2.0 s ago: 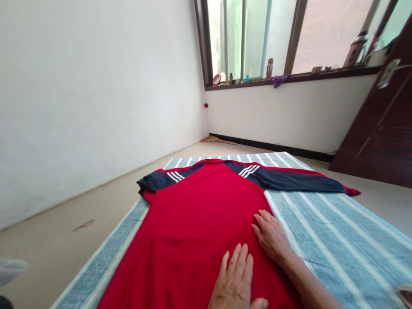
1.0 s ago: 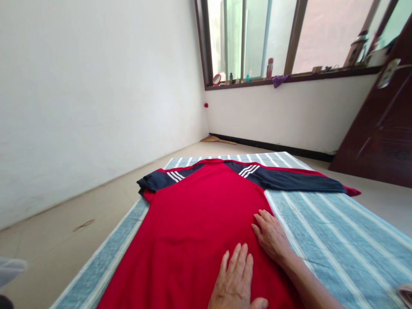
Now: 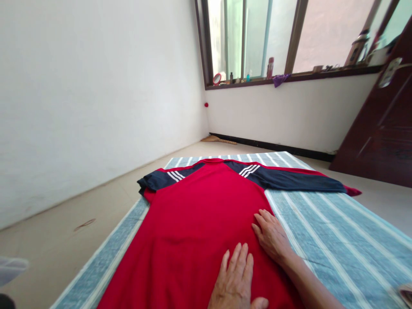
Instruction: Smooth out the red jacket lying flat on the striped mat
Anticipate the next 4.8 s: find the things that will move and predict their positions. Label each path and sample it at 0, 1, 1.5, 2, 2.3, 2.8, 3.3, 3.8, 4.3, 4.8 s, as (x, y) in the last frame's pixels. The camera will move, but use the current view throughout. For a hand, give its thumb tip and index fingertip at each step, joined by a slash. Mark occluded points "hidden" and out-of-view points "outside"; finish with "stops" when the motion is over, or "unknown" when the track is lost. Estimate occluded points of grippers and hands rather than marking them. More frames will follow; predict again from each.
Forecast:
left hand: (263, 301)/(253, 258) (267, 302)/(253, 258) (267, 301)/(253, 258) (265, 301)/(253, 257) (265, 302)/(254, 257) (249, 303)/(248, 261) (248, 298)/(248, 259) (241, 258)/(232, 232) (253, 273)/(243, 239) unknown
right hand: (254, 224)/(253, 217) (255, 224)/(253, 216) (255, 224)/(253, 216) (255, 224)/(253, 216) (255, 224)/(254, 216) (243, 238)/(243, 220) (252, 226)/(255, 213) stops

